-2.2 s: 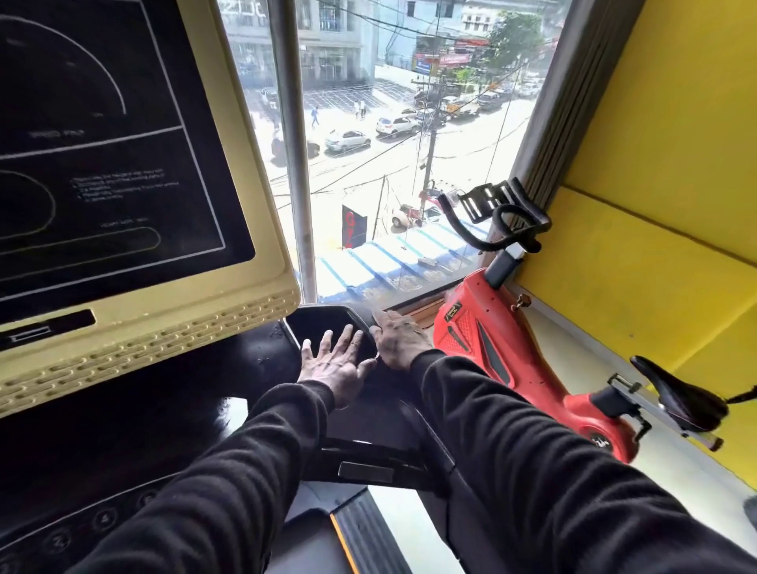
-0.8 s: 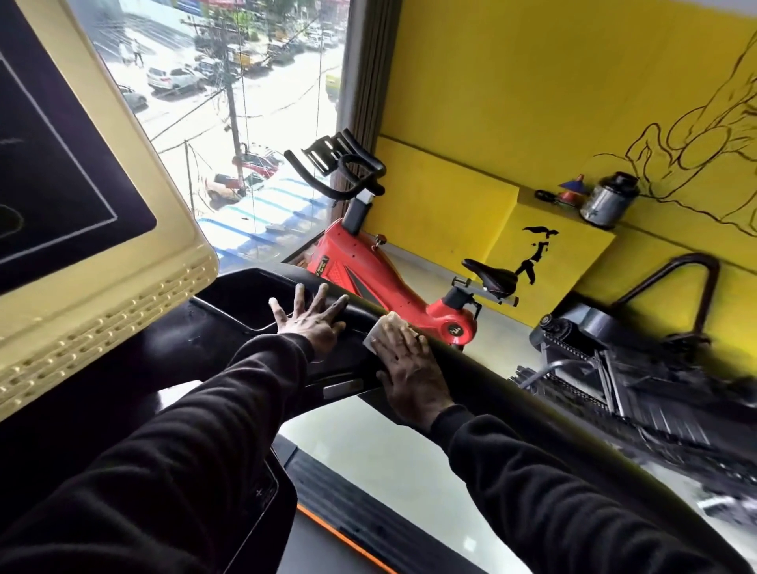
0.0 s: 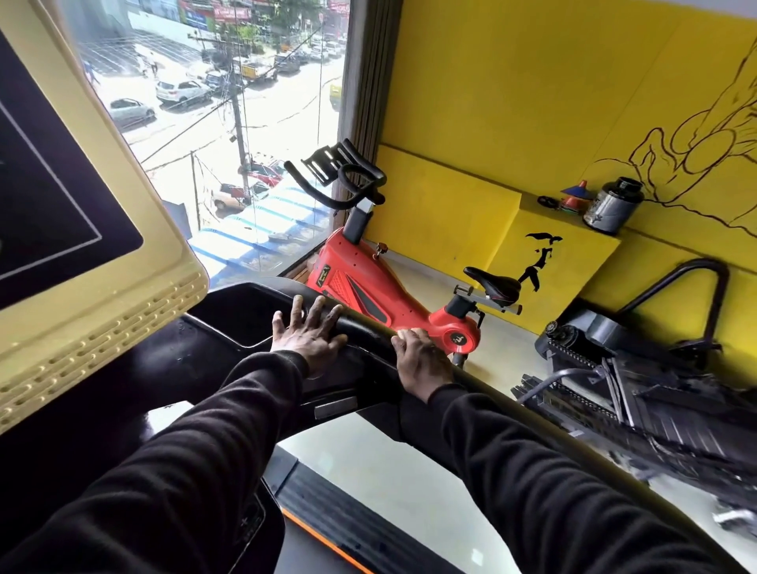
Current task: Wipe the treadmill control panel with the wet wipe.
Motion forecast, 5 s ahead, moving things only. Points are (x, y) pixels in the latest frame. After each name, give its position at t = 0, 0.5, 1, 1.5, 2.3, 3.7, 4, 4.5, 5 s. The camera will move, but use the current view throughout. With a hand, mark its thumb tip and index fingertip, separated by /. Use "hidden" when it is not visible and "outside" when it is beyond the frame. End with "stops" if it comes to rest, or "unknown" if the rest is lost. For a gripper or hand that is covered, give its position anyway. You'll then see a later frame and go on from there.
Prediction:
white wet wipe: (380, 348) (393, 355) (436, 365) (440, 367) (477, 392) (472, 403) (484, 409) (485, 419) (509, 399)
left hand: (344, 332)/(338, 303) (381, 345)/(381, 316) (389, 347)/(388, 319) (417, 361)/(423, 335) (422, 363)/(428, 335) (453, 389)/(457, 357) (453, 389)/(458, 357) (469, 400)/(473, 366) (470, 402)/(474, 367)
right hand: (400, 335)/(402, 334) (392, 388)/(398, 352) (416, 392)/(437, 354) (415, 395)/(436, 367) (442, 405)/(475, 381) (455, 465)/(488, 402) (451, 464)/(492, 406) (462, 481)/(502, 415) (479, 445)/(511, 388)

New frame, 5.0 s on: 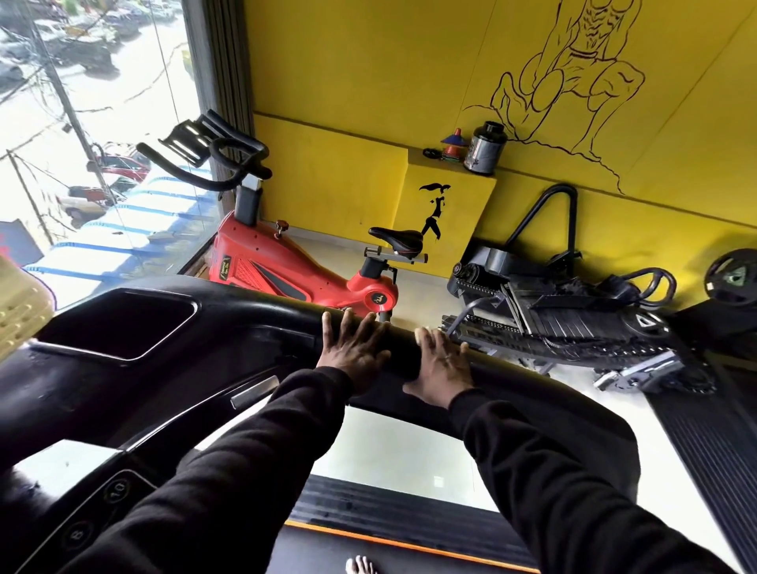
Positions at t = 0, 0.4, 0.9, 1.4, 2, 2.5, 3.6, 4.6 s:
white wet wipe: (420, 335) (431, 342) (439, 355) (462, 362) (476, 362) (494, 359) (514, 375) (556, 385)
left hand: (386, 347)/(384, 315) (386, 347)/(383, 315) (389, 346)/(387, 315) (426, 351)/(416, 323) (438, 353)/(431, 330) (440, 351)/(434, 329) (468, 364)/(464, 339) (499, 381)/(498, 353)
right hand: (403, 383)/(420, 325) (408, 393)/(435, 331) (399, 402)/(439, 345) (423, 416)/(465, 355) (456, 415)/(481, 355) (462, 399)/(493, 350) (510, 400)/(504, 376) (557, 396)/(554, 382)

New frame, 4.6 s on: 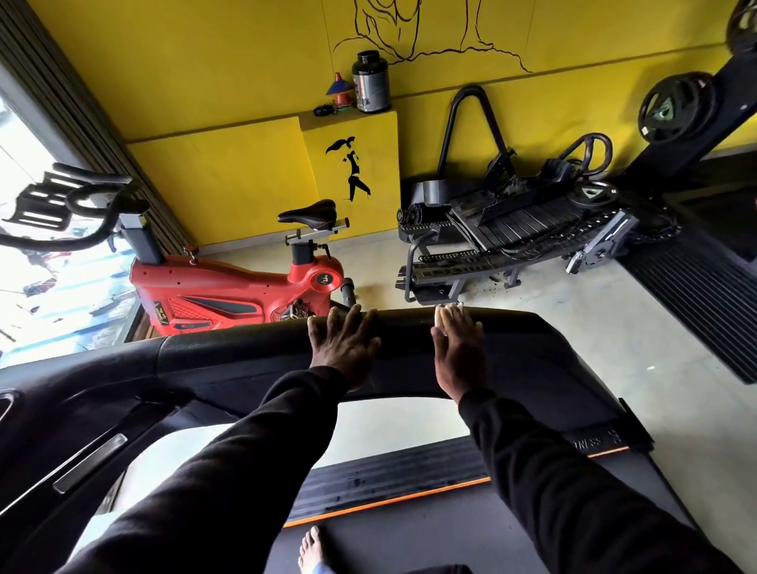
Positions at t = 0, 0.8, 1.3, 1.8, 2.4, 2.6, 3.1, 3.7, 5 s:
white wet wipe: (441, 314) (415, 305) (406, 319) (418, 338) (454, 317) (441, 330) (452, 316) (469, 308) (493, 310)
left hand: (375, 335)/(372, 306) (377, 335)/(374, 308) (378, 335)/(374, 307) (379, 334)/(374, 305) (411, 330)/(412, 301) (413, 331)/(414, 305) (418, 329)/(416, 304) (452, 331)/(449, 302) (463, 326)/(455, 300)
right hand: (439, 326)/(444, 310) (398, 308)/(405, 312) (396, 341)/(404, 312) (425, 345)/(418, 325) (464, 335)/(451, 310) (455, 340)/(441, 318) (461, 317)/(456, 310) (468, 315)/(459, 310) (498, 324)/(483, 309)

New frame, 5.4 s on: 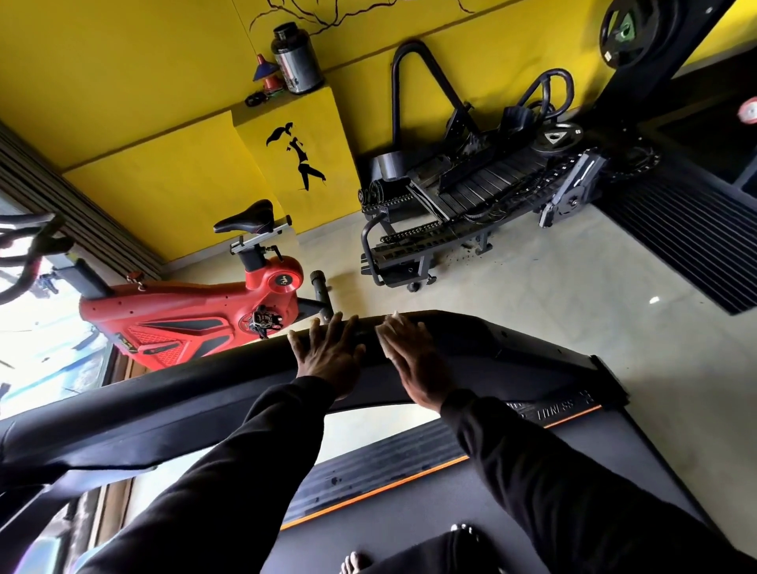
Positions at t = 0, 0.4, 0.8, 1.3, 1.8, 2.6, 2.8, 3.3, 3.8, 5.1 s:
white wet wipe: (387, 323) (421, 323) (475, 323) (450, 311) (464, 317) (487, 319) (475, 315) (498, 334) (491, 352) (464, 343)
left hand: (362, 342)/(354, 312) (390, 338)/(382, 307) (416, 332)/(413, 302) (436, 331)/(431, 301) (445, 329)/(436, 302) (452, 328)/(440, 306) (454, 328)/(442, 307) (456, 327)/(444, 310) (457, 327)/(445, 313) (426, 318)/(419, 310)
right hand: (395, 345)/(385, 324) (425, 342)/(418, 319) (459, 332)/(462, 319) (452, 321)/(445, 310) (467, 324)/(457, 314) (482, 322)/(479, 320) (473, 323)/(467, 315) (493, 338)/(491, 331) (487, 346)/(487, 342) (452, 349)/(453, 350)

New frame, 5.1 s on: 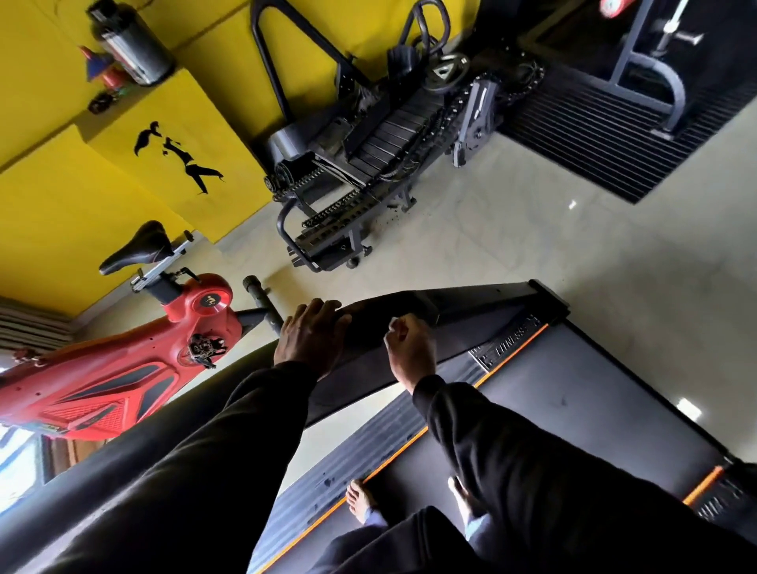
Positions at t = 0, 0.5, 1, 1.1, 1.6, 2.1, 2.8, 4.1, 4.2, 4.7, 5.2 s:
white wet wipe: (394, 325) (372, 338) (350, 351) (329, 352) (298, 381) (295, 394) (172, 460) (154, 483) (155, 481) (82, 530) (69, 541)

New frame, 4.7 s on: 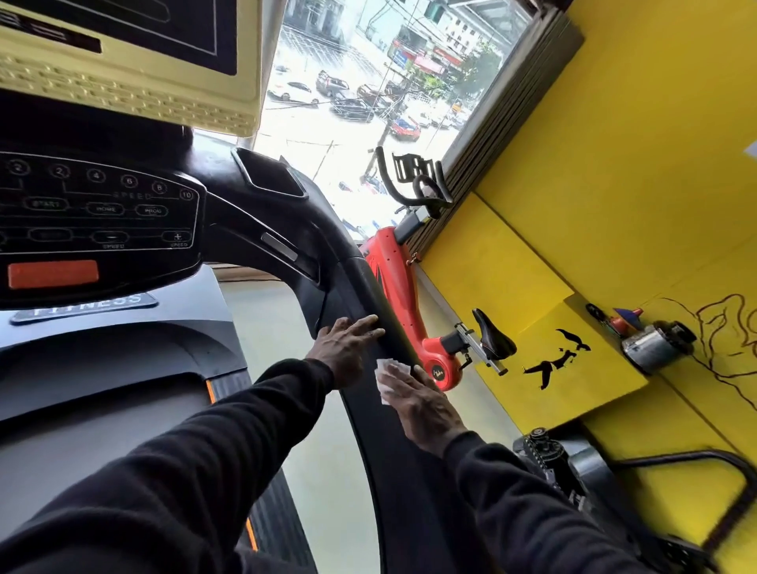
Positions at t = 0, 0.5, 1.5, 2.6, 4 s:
white wet wipe: (392, 376) (384, 365) (353, 301) (339, 267) (329, 290)
left hand: (354, 355)/(383, 326) (342, 337)/(371, 308) (334, 291)/(343, 274) (301, 271)/(317, 250) (321, 277)/(349, 259)
right hand: (399, 402)/(380, 389) (389, 396)/(379, 394) (354, 325)/(349, 329) (337, 280)/(325, 275) (332, 287)/(331, 289)

